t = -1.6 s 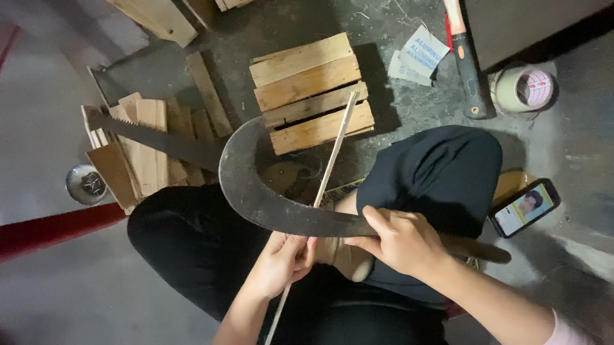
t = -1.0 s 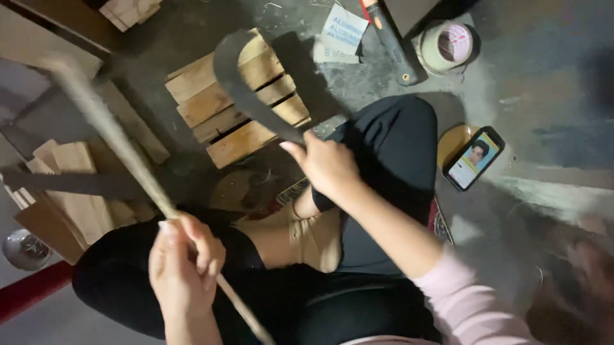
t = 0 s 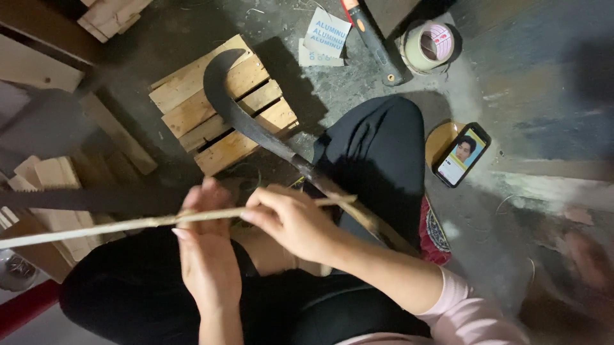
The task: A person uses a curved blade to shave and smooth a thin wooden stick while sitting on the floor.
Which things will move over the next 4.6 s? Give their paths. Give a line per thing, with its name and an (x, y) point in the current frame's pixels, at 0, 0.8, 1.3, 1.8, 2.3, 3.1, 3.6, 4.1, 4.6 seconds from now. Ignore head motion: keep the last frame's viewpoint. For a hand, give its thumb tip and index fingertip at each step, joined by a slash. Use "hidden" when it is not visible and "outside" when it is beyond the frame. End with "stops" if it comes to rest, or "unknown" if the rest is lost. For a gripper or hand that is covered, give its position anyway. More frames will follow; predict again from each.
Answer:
curved blade with wooden handle: (273, 145) (273, 145) (275, 143) (358, 141) (249, 222) (252, 198) (292, 139) (257, 210) (250, 222)
thin wooden stick: (163, 220) (234, 139) (177, 136) (211, 119) (227, 105) (214, 104) (199, 114) (203, 98) (217, 93)
left hand: (179, 227)/(201, 189) (208, 252)/(221, 253) (199, 240)/(214, 237) (226, 228)/(239, 213) (230, 246)/(234, 213) (224, 259)/(234, 239) (213, 256)/(227, 236) (219, 242)/(237, 241) (226, 241)/(243, 241)
right hand: (247, 214)/(253, 216) (271, 155)/(283, 119) (296, 171)/(297, 155) (350, 209)/(341, 201) (284, 237)/(288, 219) (293, 213)/(311, 201) (320, 173)/(326, 156) (294, 224)/(305, 208) (290, 230)/(302, 217)

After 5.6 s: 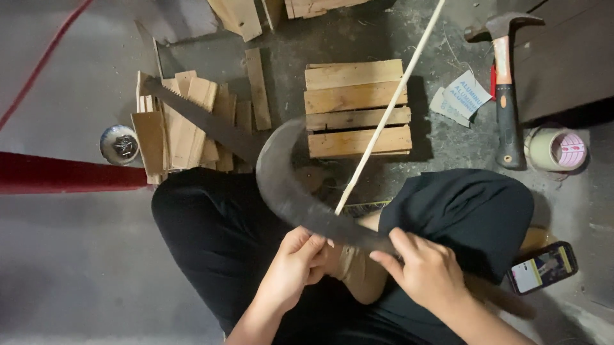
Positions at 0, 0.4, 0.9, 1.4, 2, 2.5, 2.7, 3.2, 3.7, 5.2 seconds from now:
curved blade with wooden handle: (341, 229) (360, 208) (448, 164) (426, 173) (389, 186) (380, 186) (377, 183) (438, 194) (335, 237) (333, 235)
thin wooden stick: (389, 112) (387, 121) (395, 132) (262, 106) (317, 101) (346, 105) (350, 109) (346, 114) (403, 122) (382, 156)
left hand: (321, 235)/(329, 244) (320, 233)/(325, 249) (309, 232)/(314, 238) (246, 217)/(249, 201) (279, 217)/(283, 201) (303, 222)/(315, 207) (306, 224)/(317, 212) (298, 233)/(309, 206) (322, 247)/(329, 233) (314, 253)/(323, 236)
right hand: (375, 253)/(400, 247) (391, 236)/(416, 239) (452, 199)/(446, 216) (426, 199)/(426, 211) (393, 211)/(402, 220) (374, 213)/(398, 191) (369, 203)/(395, 180) (440, 231)/(418, 226) (356, 267)/(361, 244) (346, 256)/(362, 241)

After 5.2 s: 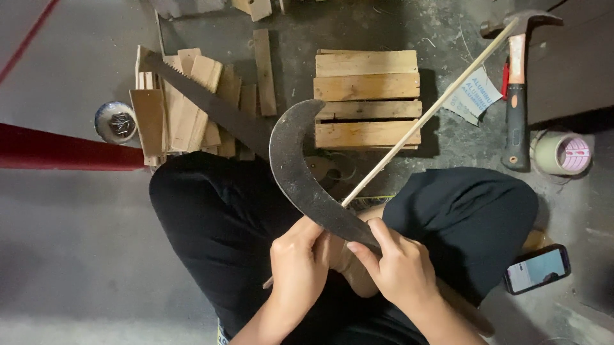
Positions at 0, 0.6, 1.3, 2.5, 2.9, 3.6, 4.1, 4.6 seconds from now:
curved blade with wooden handle: (341, 221) (380, 183) (336, 224) (354, 207) (356, 206) (344, 216) (354, 219) (362, 214)
thin wooden stick: (403, 142) (406, 150) (394, 151) (379, 148) (371, 145) (387, 124) (409, 121) (405, 126)
left hand: (323, 239)/(334, 222) (327, 236)/(337, 219) (322, 237)/(330, 221) (339, 235)/(345, 211) (338, 234)/(344, 210) (332, 235)/(343, 239) (344, 233)/(346, 252) (343, 233)/(358, 228)
right hand: (353, 244)/(370, 230) (393, 216)/(405, 201) (354, 248)/(373, 231) (368, 234)/(383, 204) (371, 232)/(391, 214) (363, 243)/(382, 227) (372, 242)/(391, 231) (380, 237)/(397, 226)

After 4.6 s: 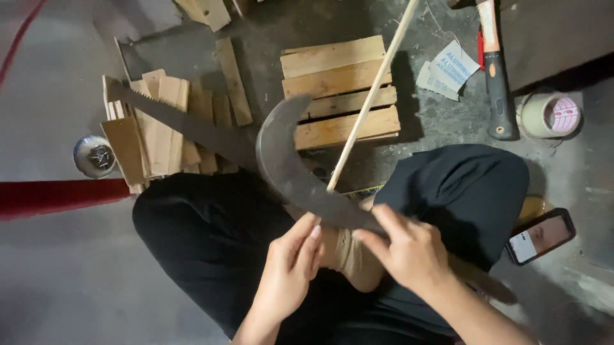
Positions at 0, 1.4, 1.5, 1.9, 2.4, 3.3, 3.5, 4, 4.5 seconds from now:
curved blade with wooden handle: (338, 210) (325, 224) (348, 192) (327, 209) (334, 202) (336, 185) (319, 202) (363, 156) (350, 161)
thin wooden stick: (363, 115) (363, 117) (364, 117) (363, 118) (368, 116) (364, 121) (363, 115) (371, 116) (376, 120)
left hand: (317, 233)/(333, 226) (322, 245)/(327, 258) (316, 253)/(333, 211) (318, 244)/(327, 224) (323, 244)/(335, 213) (311, 234)/(328, 206) (302, 231)/(321, 218) (314, 232)/(330, 206) (322, 225)/(340, 221)
right hand: (358, 230)/(374, 216) (351, 245)/(368, 226) (365, 218)/(389, 209) (352, 233)/(367, 212) (359, 225)/(374, 211) (361, 210)/(384, 187) (349, 223)/(376, 204) (391, 183)/(362, 154) (380, 182)/(342, 162)

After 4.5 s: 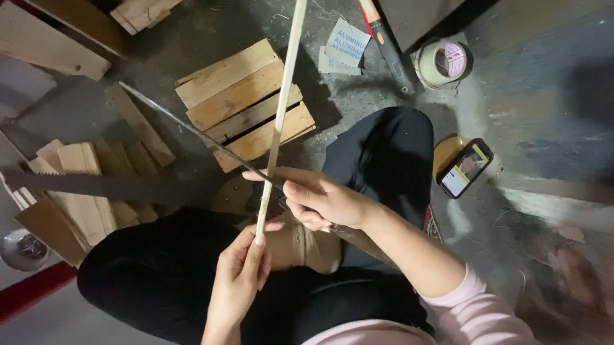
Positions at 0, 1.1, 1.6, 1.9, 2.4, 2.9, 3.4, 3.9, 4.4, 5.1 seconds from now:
curved blade with wooden handle: (254, 171) (281, 178) (278, 180) (291, 141) (265, 218) (271, 188) (284, 157) (270, 197) (263, 217) (261, 201)
thin wooden stick: (280, 117) (278, 92) (277, 107) (264, 110) (270, 102) (264, 108) (266, 116) (264, 106) (273, 105) (270, 110)
left hand: (261, 236)/(280, 225) (266, 237)/(268, 213) (258, 236)/(251, 206) (250, 234)/(247, 201) (256, 238)/(251, 208) (253, 237)/(255, 210) (252, 241)/(256, 217) (252, 231)/(262, 217) (257, 233)/(270, 243) (249, 233)/(261, 251)
right hand: (286, 183)/(251, 173) (304, 196)/(317, 176) (301, 200)/(314, 183) (318, 171)/(323, 152) (291, 230)/(299, 204) (291, 208)/(319, 195) (307, 179)/(325, 170) (295, 215)/(321, 204) (290, 227)/(302, 203) (292, 212)/(312, 192)

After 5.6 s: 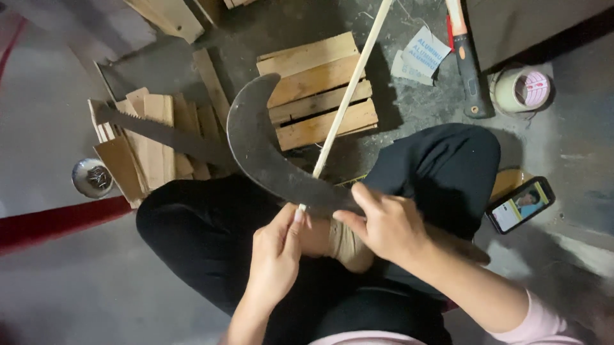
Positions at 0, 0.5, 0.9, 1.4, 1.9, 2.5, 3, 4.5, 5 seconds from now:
curved blade with wooden handle: (312, 194) (302, 211) (310, 200) (307, 207) (306, 208) (319, 182) (304, 197) (301, 212) (303, 207)
thin wooden stick: (343, 105) (346, 107) (343, 109) (343, 112) (360, 100) (345, 106) (347, 106) (358, 104) (354, 101)
left hand: (300, 218)/(310, 232) (297, 230)/(305, 244) (298, 218)/(307, 237) (295, 224)/(305, 240) (294, 235)/(296, 231) (296, 223)/(303, 231) (292, 234)/(301, 214) (294, 236)/(291, 242) (293, 236)/(293, 238)
right hand: (338, 211)/(358, 196) (331, 223)/(351, 206) (338, 218)/(360, 209) (333, 221)/(350, 201) (331, 226)/(348, 203) (341, 203)/(365, 190) (332, 214)/(356, 197) (331, 228)/(345, 205) (330, 226)/(349, 205)

